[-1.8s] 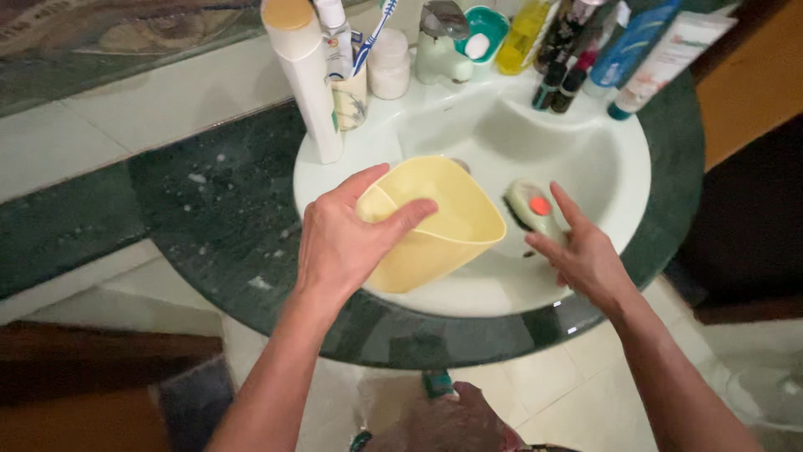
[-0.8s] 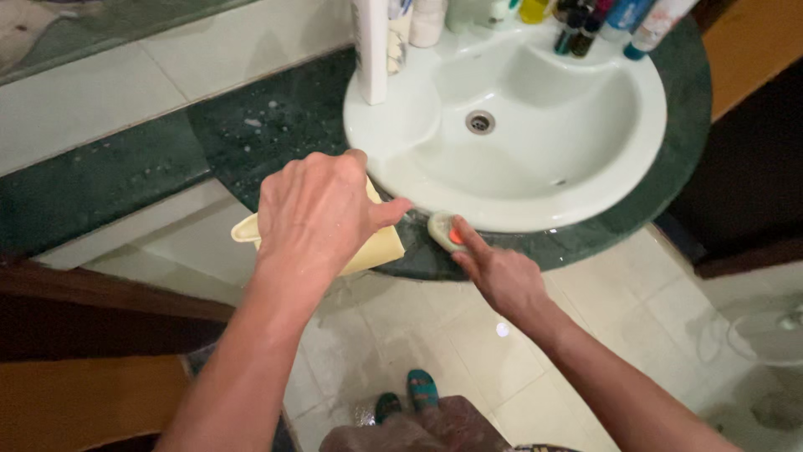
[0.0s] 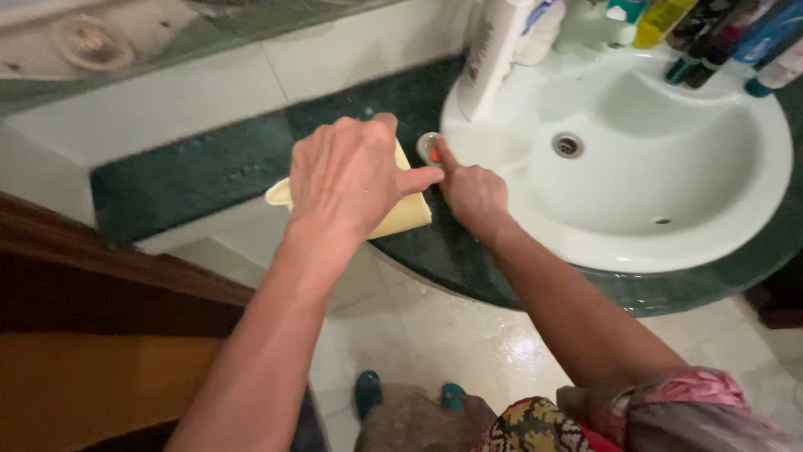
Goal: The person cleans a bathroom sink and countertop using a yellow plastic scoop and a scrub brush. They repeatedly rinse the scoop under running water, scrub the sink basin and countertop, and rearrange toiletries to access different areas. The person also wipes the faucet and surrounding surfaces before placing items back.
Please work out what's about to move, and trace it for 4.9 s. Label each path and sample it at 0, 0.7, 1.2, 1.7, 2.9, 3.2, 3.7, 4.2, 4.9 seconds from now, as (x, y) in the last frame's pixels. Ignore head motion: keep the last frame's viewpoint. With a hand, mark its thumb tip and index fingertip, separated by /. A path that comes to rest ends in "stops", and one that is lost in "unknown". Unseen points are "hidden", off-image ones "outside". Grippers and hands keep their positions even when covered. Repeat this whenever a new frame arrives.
yellow plastic scoop: (389, 198) (276, 95) (241, 139) (236, 126) (605, 140) (672, 112) (602, 99) (602, 102) (572, 107)
pale green scrub brush with orange button: (432, 152) (404, 113) (385, 86) (350, 113) (716, 249) (740, 136) (673, 67) outside outside
left hand: (434, 176)/(378, 153) (361, 133)/(336, 99) (252, 141)/(198, 109) (233, 128)/(193, 104) (597, 155)/(560, 104) (662, 146)/(630, 102) (592, 130)/(551, 108) (586, 119)/(537, 85) (546, 118)/(533, 101)
right hand: (437, 172)/(439, 135) (385, 179)/(399, 154) (378, 105)/(394, 62) (353, 133)/(359, 92) (687, 243)/(680, 242) (706, 140)/(697, 140) (656, 88)/(658, 84) (625, 4)/outside outside

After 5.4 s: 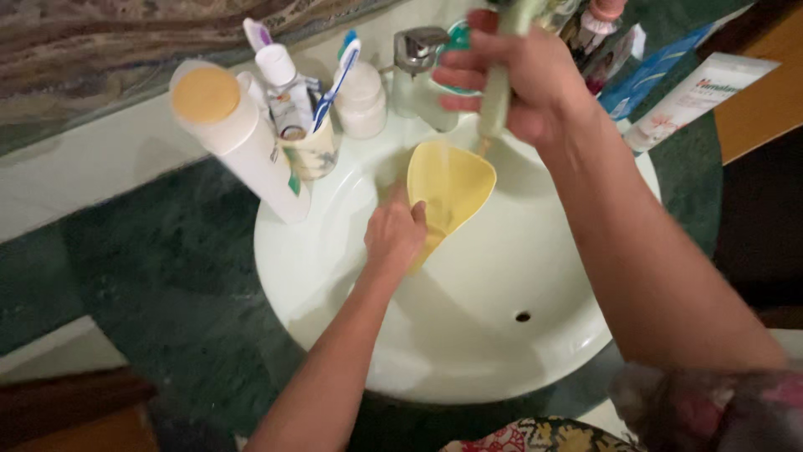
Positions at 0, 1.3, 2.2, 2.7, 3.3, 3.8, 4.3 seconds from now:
pale green scrub brush with orange button: (504, 56) (234, 303) (171, 194) (240, 276) (345, 417) (486, 413) (461, 331)
left hand: (421, 206)/(398, 179) (202, 312)/(187, 275) (128, 218)/(105, 187) (221, 279)/(214, 232) (343, 399)/(355, 356) (439, 394)/(444, 342) (463, 333)/(462, 295)
right hand: (477, 41)/(471, 29) (241, 333)/(246, 283) (181, 222)/(183, 177) (240, 312)/(249, 270) (325, 424)/(337, 388) (474, 439)/(509, 404) (457, 353)/(483, 317)

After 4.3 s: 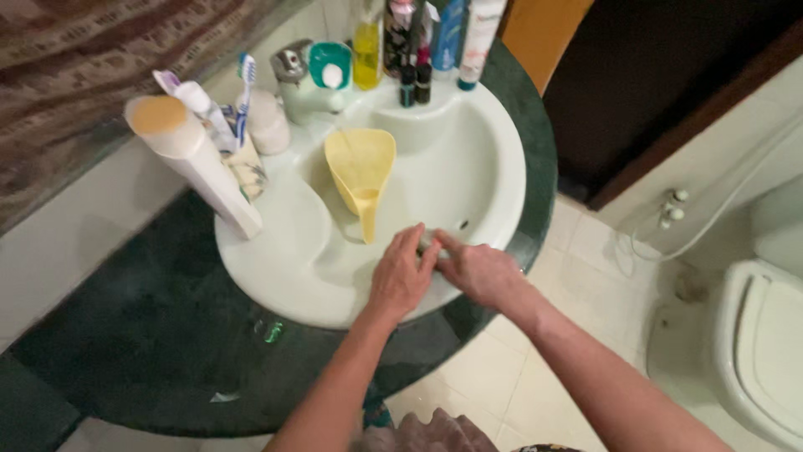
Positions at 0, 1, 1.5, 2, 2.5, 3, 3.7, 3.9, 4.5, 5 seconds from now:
yellow plastic scoop: (360, 172) (369, 161) (378, 168) (404, 184) (364, 350) outside outside outside outside outside
pale green scrub brush with orange button: (433, 249) (386, 100) (339, 106) (419, 136) (409, 269) (304, 350) (291, 343) (234, 341) (118, 352) (39, 386)
left hand: (434, 246)/(419, 224) (374, 187)/(344, 201) (367, 190)/(348, 182) (374, 202)/(357, 188) (299, 352)/(291, 331) outside outside outside outside outside
right hand: (439, 263)/(442, 232) (397, 105)/(383, 75) (366, 99)/(323, 75) (428, 162)/(413, 107) (416, 243)/(387, 261) (322, 375)/(300, 328) (298, 373)/(283, 326) (237, 372)/(221, 325) (133, 382)/(110, 330) (9, 405)/(22, 345)

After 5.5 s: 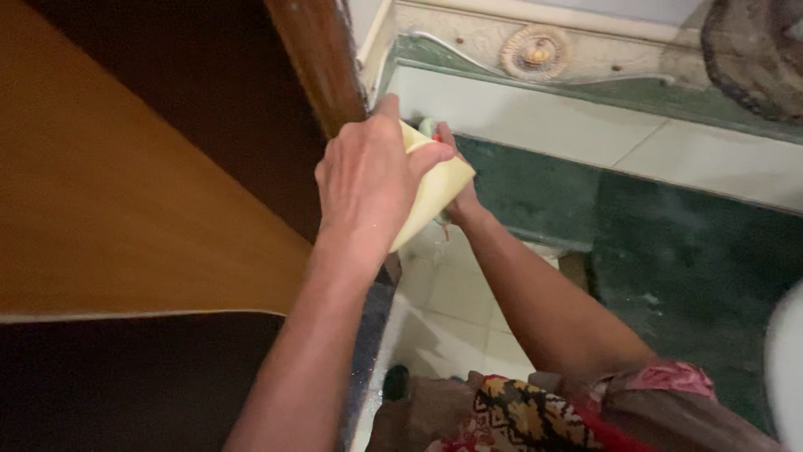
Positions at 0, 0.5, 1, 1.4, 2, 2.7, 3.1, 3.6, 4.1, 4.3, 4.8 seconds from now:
yellow plastic scoop: (429, 182) (488, 207) (439, 201) (420, 215) (496, 258) (591, 365) outside outside (640, 419) (631, 385) outside
pale green scrub brush with orange button: (430, 132) (617, 217) (448, 234) (476, 242) (550, 276) (625, 402) outside outside outside outside outside
left hand: (451, 149)/(398, 127) (516, 191)/(477, 160) (457, 181)/(424, 157) (442, 189)/(411, 164) (530, 237)/(495, 200) (641, 361)/(620, 324) outside outside (694, 417)/(676, 375) (690, 391)/(669, 346) outside
right hand: (423, 156)/(442, 122) (595, 212)/(645, 192) (461, 246)/(443, 232) (473, 258)/(444, 238) (535, 289)/(515, 256) (588, 370)/(593, 344) outside outside (561, 340)/(574, 322) (559, 321)/(576, 300) outside

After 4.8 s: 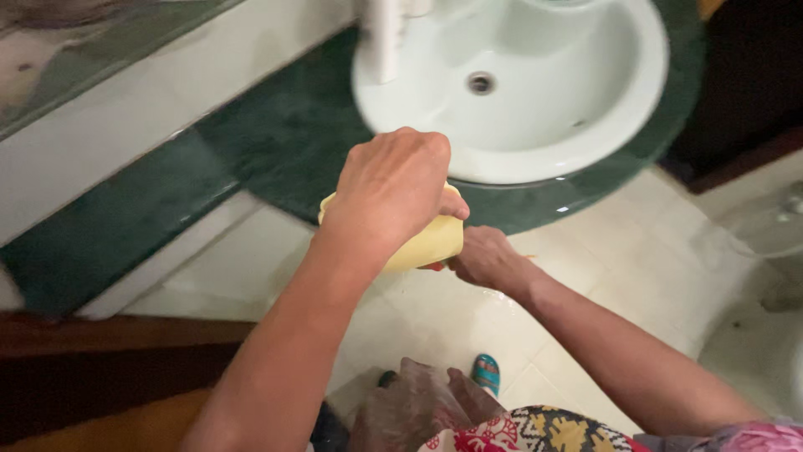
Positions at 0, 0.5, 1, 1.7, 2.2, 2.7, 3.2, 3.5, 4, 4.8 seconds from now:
yellow plastic scoop: (417, 236) (564, 163) (572, 43) (499, 65) (490, 52) stops
pale green scrub brush with orange button: (439, 264) (650, 183) (616, 33) (534, 29) (541, 27) (540, 27) (545, 28) (562, 38) (468, 125) (538, 183)
left hand: (457, 207)/(422, 186) (622, 138)/(590, 77) (592, 38)/(548, 9) (498, 95)/(477, 76) (521, 17)/outside outside outside outside/(519, 9) (421, 119)/(407, 106) (466, 166)/(433, 145)
right hand: (457, 260)/(453, 258) (669, 195)/(658, 147) (593, 55)/(593, 48) (526, 45)/(531, 44) (530, 43)/(527, 35) (529, 41)/(527, 34) (535, 44)/(533, 39) (547, 54)/(553, 43) (472, 138)/(465, 101) (548, 205)/(533, 169)

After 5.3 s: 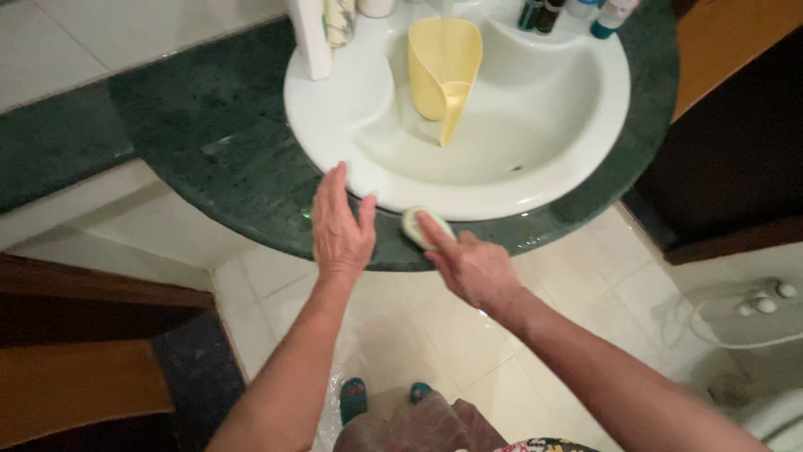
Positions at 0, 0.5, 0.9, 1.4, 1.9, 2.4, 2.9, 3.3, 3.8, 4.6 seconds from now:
yellow plastic scoop: (444, 70) (444, 70) (444, 70) (444, 70) (444, 70) (444, 70) (450, 77) (463, 101) (482, 104) (327, 154)
pale green scrub brush with orange button: (428, 231) (400, 226) (411, 200) (425, 164) (459, 186) (450, 177) (439, 179) (432, 176) (411, 164) (262, 138)
left hand: (372, 195)/(340, 163) (367, 202)/(335, 166) (362, 201)/(341, 170) (442, 151)/(406, 131) (463, 142)/(446, 139) (451, 140)/(431, 139) (450, 138)/(431, 135) (445, 142)/(428, 138) (435, 120)/(418, 115) (281, 110)/(248, 73)
right hand: (431, 258)/(423, 213) (403, 254)/(402, 210) (362, 230)/(358, 187) (417, 194)/(447, 143) outside outside (450, 95)/(493, 84) (503, 79)/(500, 83) (480, 73)/(506, 33) (321, 124)/(354, 103)

